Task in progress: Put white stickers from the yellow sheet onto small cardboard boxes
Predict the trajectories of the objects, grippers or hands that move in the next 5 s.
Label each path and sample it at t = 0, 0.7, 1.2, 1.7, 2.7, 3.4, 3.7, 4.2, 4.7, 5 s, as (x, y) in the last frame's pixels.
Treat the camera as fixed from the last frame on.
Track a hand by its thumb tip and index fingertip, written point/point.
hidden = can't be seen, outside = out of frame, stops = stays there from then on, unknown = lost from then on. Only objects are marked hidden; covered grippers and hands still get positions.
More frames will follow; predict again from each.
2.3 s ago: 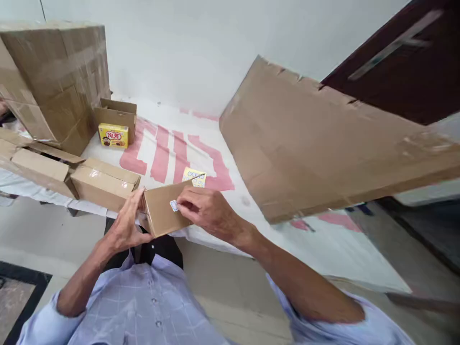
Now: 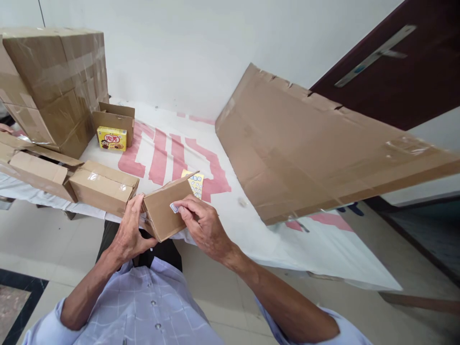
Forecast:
small open cardboard box: (168, 208) (168, 208) (169, 209) (169, 209) (168, 210) (168, 209) (167, 208) (169, 205) (147, 200) (149, 200)
small white sticker: (175, 207) (175, 207) (175, 207) (175, 207) (174, 208) (175, 207) (176, 205) (205, 197) (217, 184) (198, 193)
left hand: (155, 234)/(144, 193) (155, 235)/(145, 193) (154, 234)/(146, 194) (154, 235)/(145, 194) (154, 236)/(145, 194) (154, 234)/(144, 192) (153, 233)/(142, 191) (151, 232)/(137, 188) (143, 229)/(120, 184) (143, 230)/(121, 184)
right hand: (181, 206)/(171, 211) (182, 205)/(173, 208) (181, 206)/(171, 209) (182, 204)/(176, 209) (178, 203)/(177, 213) (178, 203)/(177, 213) (180, 204)/(179, 214) (205, 194)/(206, 200) (211, 187)/(212, 190) (195, 195)/(194, 197)

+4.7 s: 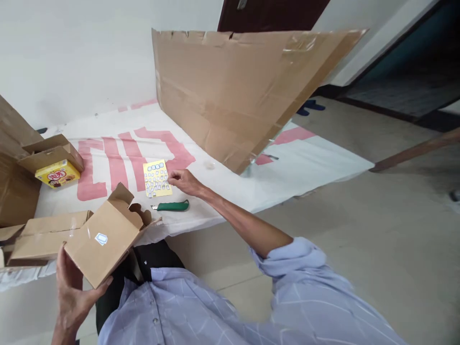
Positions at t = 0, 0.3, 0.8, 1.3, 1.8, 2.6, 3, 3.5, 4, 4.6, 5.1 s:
small open cardboard box: (105, 238) (108, 236) (110, 244) (101, 242) (93, 235) (81, 201) (65, 172) (61, 167) (59, 165) (55, 167) (55, 167)
small cardboard box with teal packet: (49, 237) (49, 237) (49, 237) (49, 237) (49, 237) (49, 237) (49, 237) (49, 237) (49, 237) (87, 238) (90, 241)
small white sticker: (167, 179) (162, 192) (160, 201) hidden hidden hidden hidden hidden hidden hidden hidden
left hand: (111, 274)/(67, 241) (111, 274)/(68, 240) (115, 284)/(76, 245) (109, 284)/(66, 243) (105, 277)/(61, 233) (42, 259)/(47, 228) (1, 226)/outside outside (14, 284)/outside (67, 265)/(61, 254) (76, 255)/(70, 250)
right hand: (167, 182)/(170, 184) (163, 194)/(163, 196) (164, 201)/(165, 204) (163, 199)/(162, 198) (153, 215)/(139, 190) (121, 228)/(126, 167) (88, 193)/(99, 153) unknown

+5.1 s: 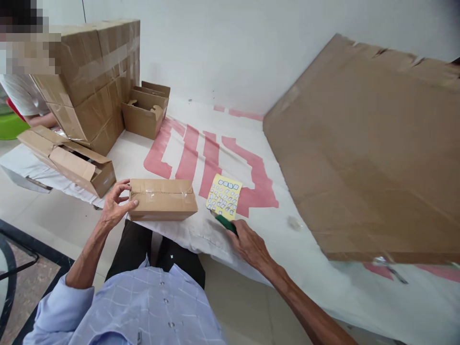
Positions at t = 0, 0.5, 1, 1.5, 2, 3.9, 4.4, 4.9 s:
small cardboard box with teal packet: (162, 199) (162, 201) (161, 199) (165, 200) (167, 197) (174, 201) (197, 206) (200, 212)
green utility knife: (225, 222) (169, 193) (172, 190) (253, 195) (240, 229) (248, 255) stops
left hand: (138, 202)/(131, 193) (138, 204)/(135, 197) (137, 202)/(136, 192) (138, 202)/(139, 192) (141, 205)/(143, 181) (158, 233)/(147, 178) (173, 231)/(165, 181) (171, 236)/(169, 188)
right hand: (228, 228)/(227, 227) (176, 195)/(174, 200) (182, 189)/(187, 192) (246, 199)/(246, 202) (229, 221)/(228, 211) unknown

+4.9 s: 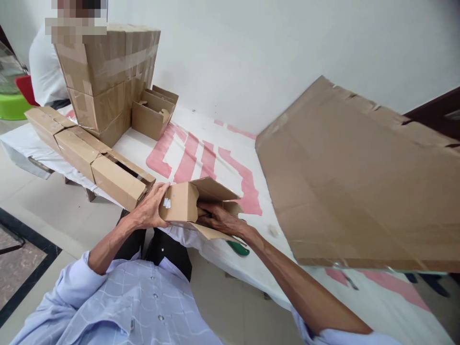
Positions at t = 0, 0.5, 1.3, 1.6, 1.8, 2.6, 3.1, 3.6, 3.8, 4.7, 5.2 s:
small white sticker: (167, 202) (167, 202) (167, 202) (167, 202) (167, 202) (177, 207) (184, 210) (183, 210) (182, 210) (183, 209) (188, 206)
left hand: (168, 226)/(172, 182) (173, 227)/(177, 185) (188, 233)/(186, 190) (189, 233)/(186, 191) (189, 233)/(187, 192) (189, 233)/(188, 191) (188, 233)/(187, 192) stops
right hand: (198, 218)/(194, 216) (210, 196)/(203, 200) (190, 206)/(186, 207) (191, 207)/(186, 208) (192, 205)/(187, 208) (199, 203)/(189, 207) (199, 205)/(192, 211) (200, 205)/(191, 209) (197, 204)/(190, 209) (201, 205)/(191, 210) (197, 199)/(198, 208)

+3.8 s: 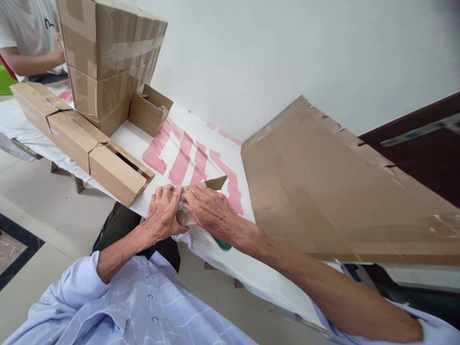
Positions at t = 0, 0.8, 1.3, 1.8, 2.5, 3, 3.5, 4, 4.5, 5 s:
small cardboard box with teal packet: (188, 202) (188, 202) (192, 203) (177, 216) hidden hidden (156, 225) (196, 208) (193, 201) (194, 202)
small white sticker: (183, 205) (183, 205) (194, 200) (281, 179) (246, 191) (232, 197) (230, 200) hidden hidden hidden
left hand: (183, 226)/(184, 189) (183, 226)/(184, 188) (182, 225)/(182, 188) (149, 226)/(146, 189) unknown
right hand: (195, 200)/(188, 205) (198, 202)/(188, 206) (198, 195)/(198, 204) (241, 182)/(240, 185) (220, 198)/(219, 200) (211, 206)/(210, 207) (210, 205)/(207, 203) (239, 194)/(233, 195) (194, 200)/(193, 208) (195, 201)/(193, 209)

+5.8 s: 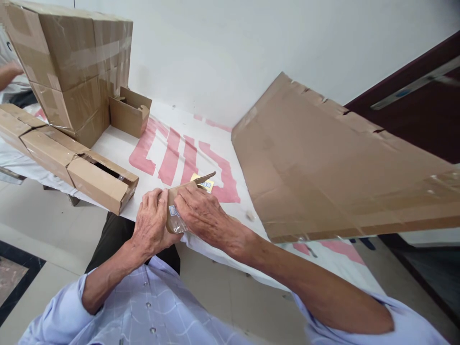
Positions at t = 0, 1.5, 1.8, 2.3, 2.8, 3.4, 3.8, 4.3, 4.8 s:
right hand: (190, 202)/(179, 209) (182, 204)/(182, 213) (181, 205)/(181, 215) (180, 206)/(182, 214) (185, 206)/(184, 213) (194, 204)/(184, 212) (186, 204)/(180, 212) stops

